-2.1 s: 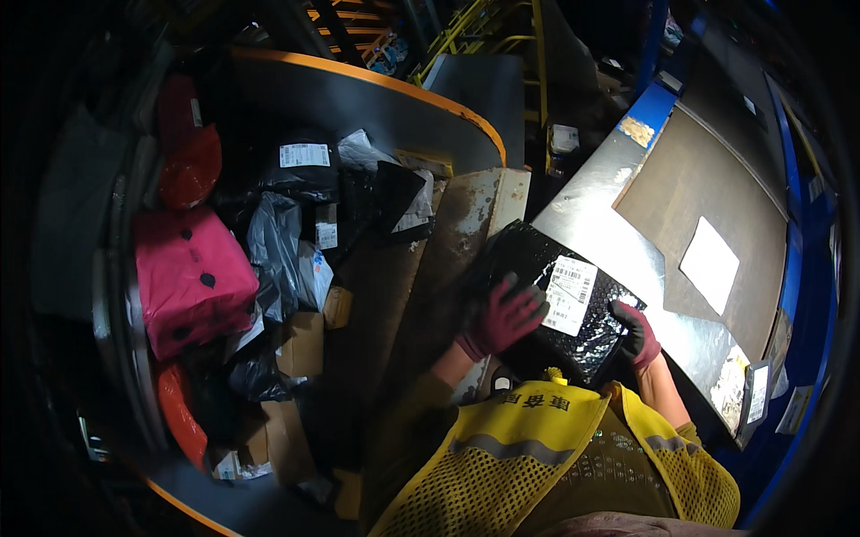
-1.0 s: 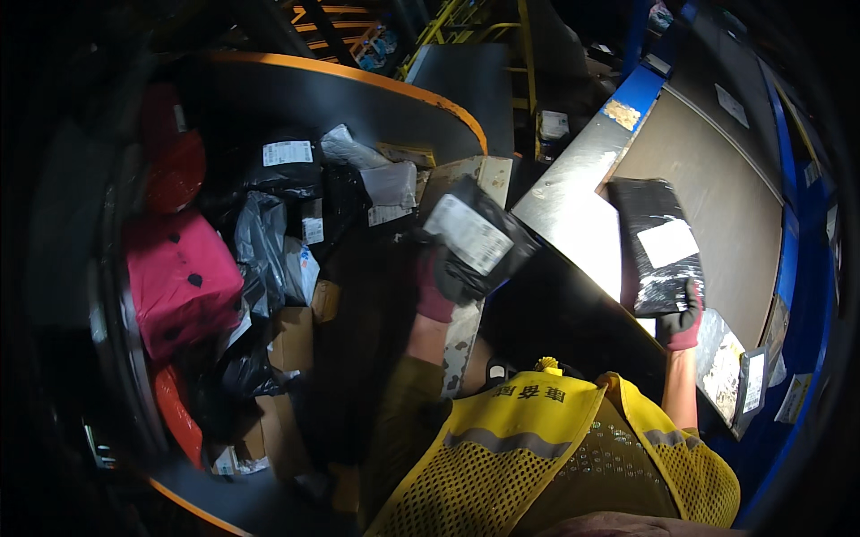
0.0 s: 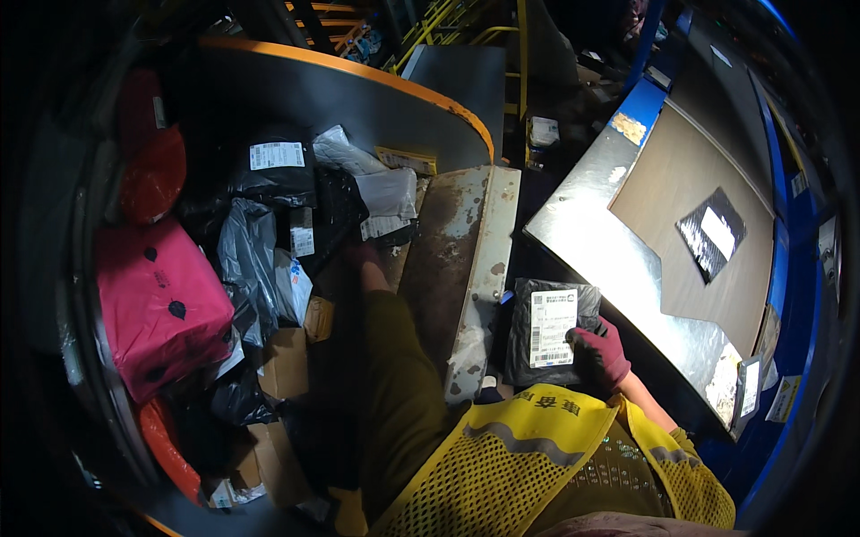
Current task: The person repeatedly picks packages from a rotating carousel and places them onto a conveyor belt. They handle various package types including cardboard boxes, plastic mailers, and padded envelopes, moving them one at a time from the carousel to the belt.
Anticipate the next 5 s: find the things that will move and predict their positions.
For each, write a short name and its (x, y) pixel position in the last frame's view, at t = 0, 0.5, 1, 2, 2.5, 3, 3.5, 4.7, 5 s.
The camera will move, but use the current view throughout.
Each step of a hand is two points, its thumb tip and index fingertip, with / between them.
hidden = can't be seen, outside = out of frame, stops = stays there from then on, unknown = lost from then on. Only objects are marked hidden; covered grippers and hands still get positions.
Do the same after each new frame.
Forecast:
small black plastic mailer: (552, 329) (693, 266) (725, 273) hidden hidden hidden hidden hidden hidden
small black plastic mailer: (384, 232) (409, 262) (578, 289) (708, 267) (708, 267) (708, 267) hidden hidden hidden
yellow padded envelope: (406, 161) (406, 161) (450, 190) (563, 251) (574, 296) (680, 259) (699, 266) (699, 266) hidden
translucent white mailer: (387, 192) (387, 192) (387, 192) (387, 192) (387, 192) (434, 213) (562, 270) (718, 258) (716, 258)
black bubble mailer: (322, 222) (322, 222) (322, 222) (322, 222) (322, 222) (322, 222) (322, 222) (477, 281) (539, 304)
left hand: (357, 233)/(350, 231) (390, 279)/(384, 262) (473, 214)/(480, 208) (508, 265)/(519, 242) (419, 211)/(403, 221) (456, 231)/(445, 245) (468, 282)/(491, 266) (450, 293)/(459, 279) (464, 290)/(465, 277)
right hand: (577, 330)/(571, 320) (698, 279)/(692, 278) (603, 299)/(593, 277) (692, 276)/(668, 270) (591, 303)/(580, 298) (685, 284)/(677, 273) (624, 281)/(593, 269) (706, 275)/(689, 266) (588, 307)/(568, 292)

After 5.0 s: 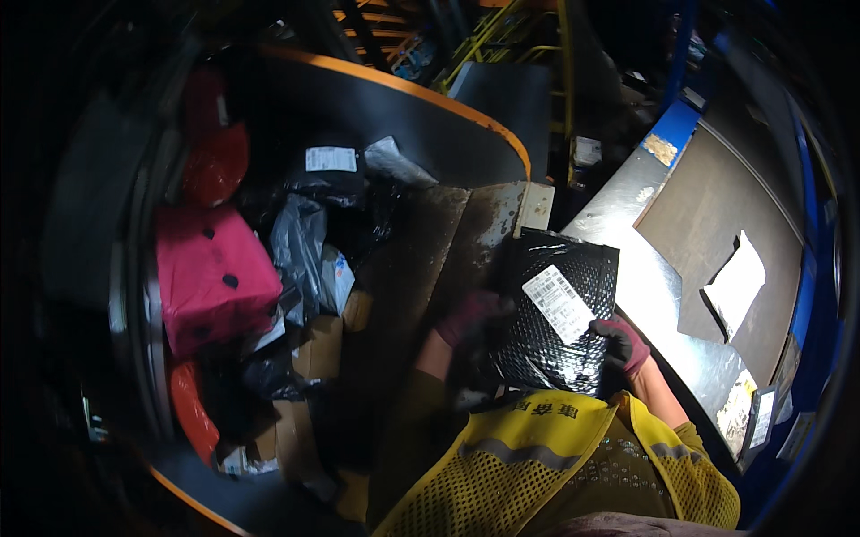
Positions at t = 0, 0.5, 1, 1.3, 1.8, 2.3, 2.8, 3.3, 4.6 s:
black bubble mailer: (554, 309) (574, 303) (645, 286) (713, 274) (716, 269) (716, 269) hidden hidden hidden
large black plastic mailer: (327, 173) (328, 165) (360, 194) (507, 270) (573, 304) (624, 295) (728, 275) (725, 273) hidden
large white plastic mailer: (396, 162) (396, 162) (396, 162) (396, 162) (396, 162) (392, 166) (471, 192) (560, 259) (720, 98)
left hand: (493, 295)/(495, 283) (331, 171)/(333, 183) (347, 229)/(355, 220) (465, 303)/(469, 290) (499, 278)/(502, 269) (395, 163)/(380, 161) (483, 253)/(475, 238) (444, 248)/(438, 241) (502, 299)/(508, 289)
right hand: (605, 319)/(588, 304) (609, 331)/(603, 316) (668, 328)/(676, 304) (721, 296)/(716, 287) (627, 306)/(612, 304) (654, 328)/(647, 322) (708, 304)/(696, 292) (591, 300)/(590, 295) (552, 325)/(548, 285)

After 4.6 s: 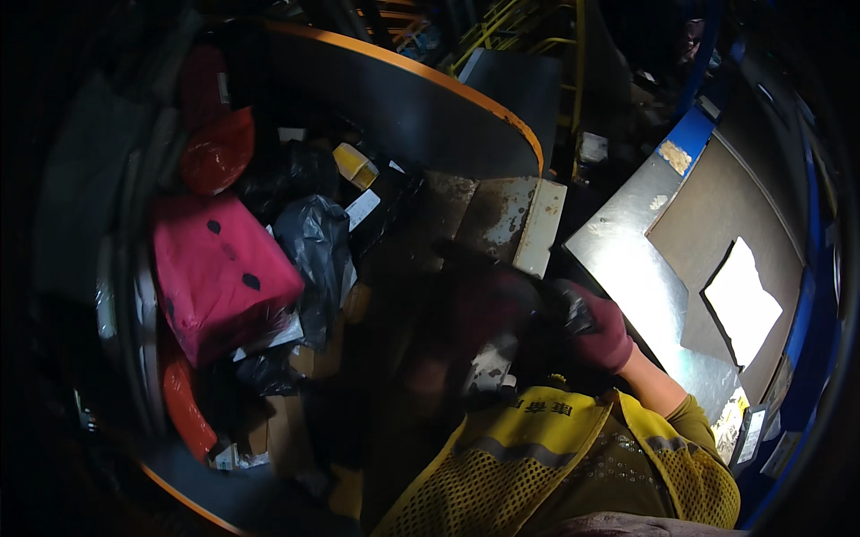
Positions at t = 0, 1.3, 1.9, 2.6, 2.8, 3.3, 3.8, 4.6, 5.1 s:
small black bubble mailer: (537, 302) (728, 289) (728, 289) (728, 289) (728, 289) hidden hidden hidden hidden
large black bubble mailer: (368, 212) (518, 298) (575, 304) (645, 298) (685, 283) (741, 291) (741, 291) (741, 291) hidden
small black plastic mailer: hidden (457, 227) (455, 231) (442, 232) (486, 255) (621, 302) (660, 289) (748, 309) (748, 309)
small black plastic mailer: hidden hidden hidden (533, 291) (533, 291) (533, 291) (463, 267) (588, 299) (645, 283)
small black plastic mailer: hidden (430, 216) (430, 216) (430, 216) (430, 216) (430, 216) (430, 216) (430, 216) (454, 236)
left hand: (513, 305)/(520, 294) (546, 355)/(543, 340) (478, 245)/(448, 225) (442, 254)/(435, 266) (465, 270)/(453, 259) (569, 315)/(584, 304) (494, 269)/(461, 243) (480, 236)/(476, 236) (461, 259)/(449, 248)
right hand: (561, 333)/(560, 291) (598, 318)/(582, 303) (639, 328)/(630, 314) (692, 323)/(684, 314) (717, 323)/(712, 313) (641, 326)/(648, 302) (656, 323)/(656, 314) (609, 318)/(603, 310) (656, 311)/(647, 303)

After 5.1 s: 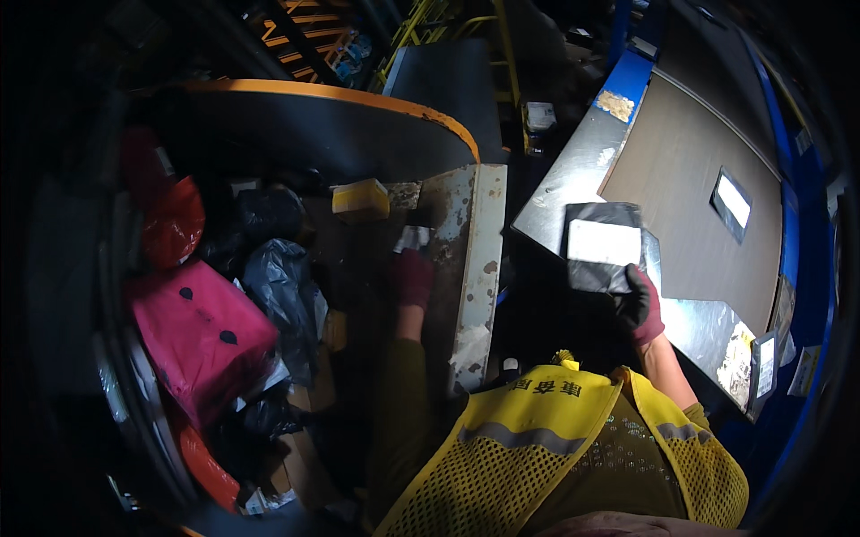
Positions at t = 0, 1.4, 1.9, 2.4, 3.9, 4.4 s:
small black plastic mailer: (603, 247) (737, 210) (737, 210) hidden hidden hidden
small black plastic mailer: (413, 242) (568, 287) (671, 271) (735, 311) hidden hidden
small yellow-brown cardboard box: (360, 200) (388, 226) (474, 370) (558, 426) (712, 337) (712, 337)
bulky black plastic parcel: hidden hidden hidden (353, 534) (442, 493) (517, 418)
yellow padded envelope: (379, 511) (379, 511) (379, 511) (379, 511) (379, 511) (388, 495)
left hand: (425, 262)/(412, 254) (384, 228)/(369, 205) (469, 373)/(437, 359) (549, 424)/(552, 421) (415, 471)/(393, 471) (409, 486)/(373, 485)
right hand: (631, 268)/(619, 262) (578, 283)/(561, 289) (656, 279)/(658, 266) (592, 363)/(570, 360) (552, 373)/(515, 381) (561, 366)/(549, 360)

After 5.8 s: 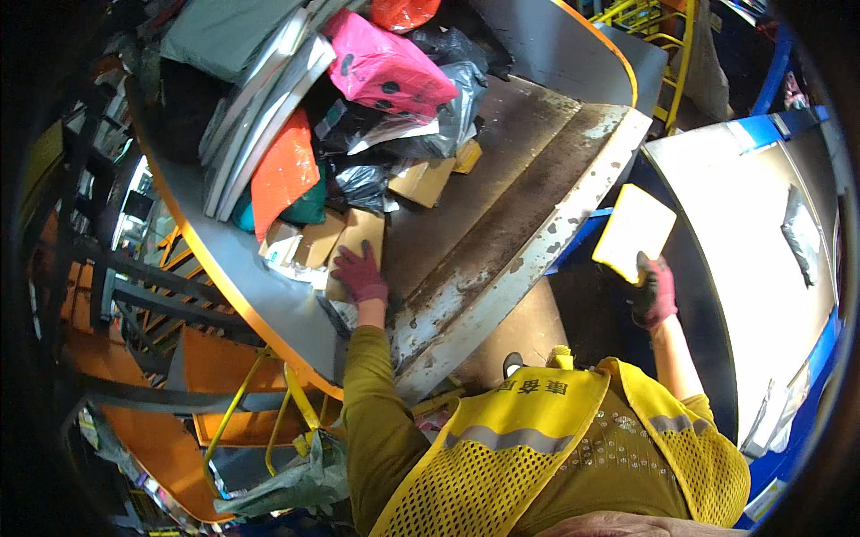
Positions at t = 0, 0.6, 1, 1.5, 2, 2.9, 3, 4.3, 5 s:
yellow padded envelope: (634, 232) (775, 276) hidden hidden hidden hidden hidden hidden hidden
long cardboard box: (356, 252) (493, 263) (537, 260) (662, 218) (774, 250) (770, 277) (770, 277) hidden hidden
dark gray plastic mailer: (340, 314) (340, 314) (340, 314) (350, 299) (364, 297) (568, 307) (577, 303) (759, 247) hidden
thin black plastic mailer: hidden hidden hidden hidden hidden hidden hidden (588, 282) (721, 221)
white padded mailer: hidden hidden hidden hidden (359, 313) (359, 313) (359, 313) (356, 304) (385, 281)
left hand: (367, 265)/(363, 243) (468, 291)/(436, 246) (482, 293)/(473, 272) (379, 302)/(377, 307) (400, 305)/(384, 303) (528, 261)/(526, 252) (530, 255)/(529, 249) (398, 303)/(363, 292) (404, 289)/(389, 299)
right hand: (646, 257)/(641, 252) (751, 243)/(743, 235) (564, 291)/(562, 261) (692, 255)/(680, 248) (776, 240)/(773, 232) (589, 303)/(581, 282) (596, 299)/(588, 278) (622, 287)/(616, 277) (738, 243)/(738, 226)

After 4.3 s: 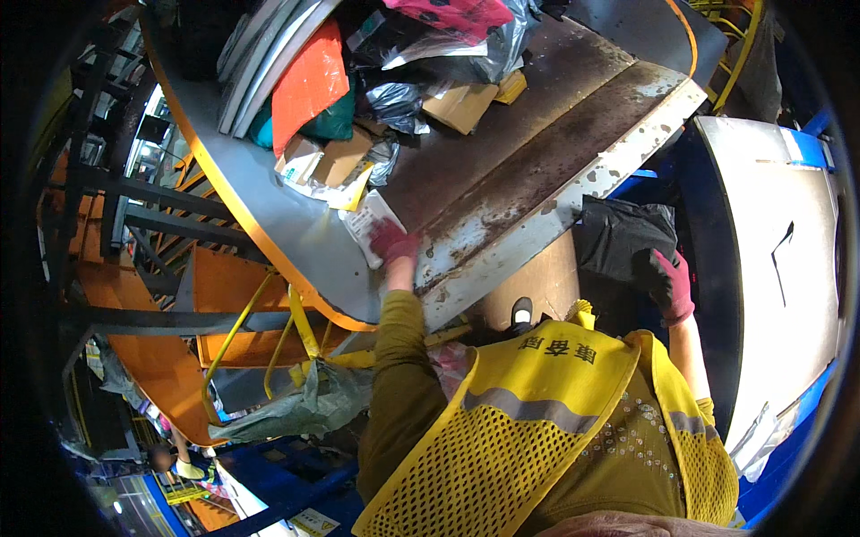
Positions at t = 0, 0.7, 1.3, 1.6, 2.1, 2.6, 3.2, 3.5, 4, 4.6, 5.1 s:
thin black plastic mailer: (625, 242) (758, 220) (795, 270) (795, 270) (795, 270) (795, 270) hidden hidden hidden hidden hidden
white padded mailer: (372, 226) (406, 204) (615, 199) (652, 215) (686, 212) (776, 247) (795, 251) (795, 251) (795, 251) hidden hidden
brown cardboard box: (461, 105) (461, 105) (461, 105) (461, 105) (464, 110) (519, 167) (516, 164) (603, 207) (764, 241) (804, 274) (804, 274)
black plastic mailer: hidden hidden hidden hidden hidden (587, 151) (587, 151) (587, 151) (571, 171) (653, 178) (671, 211)
pink parcel with black spots: (450, 13) (450, 13) (450, 13) (450, 13) (450, 13) (450, 13) (450, 13) (450, 13) (450, 13) (450, 13) outside
left hand: (417, 229)/(382, 214) (425, 215)/(408, 224) (581, 224)/(580, 211) (482, 138)/(488, 142) (455, 116)/(457, 109) (470, 178)/(491, 177) (458, 205)/(494, 200) (538, 265)/(540, 232) (561, 226)/(548, 170) (578, 223)/(591, 196) outside
right hand: (653, 255)/(648, 243) (768, 249)/(772, 233) (660, 225)/(645, 214) (649, 237)/(644, 224) (687, 241)/(683, 231) (776, 255)/(769, 243) (596, 206)/(578, 186) (624, 254)/(634, 210) (758, 284)/(763, 266) (750, 225)/(747, 212) (667, 230)/(664, 218)

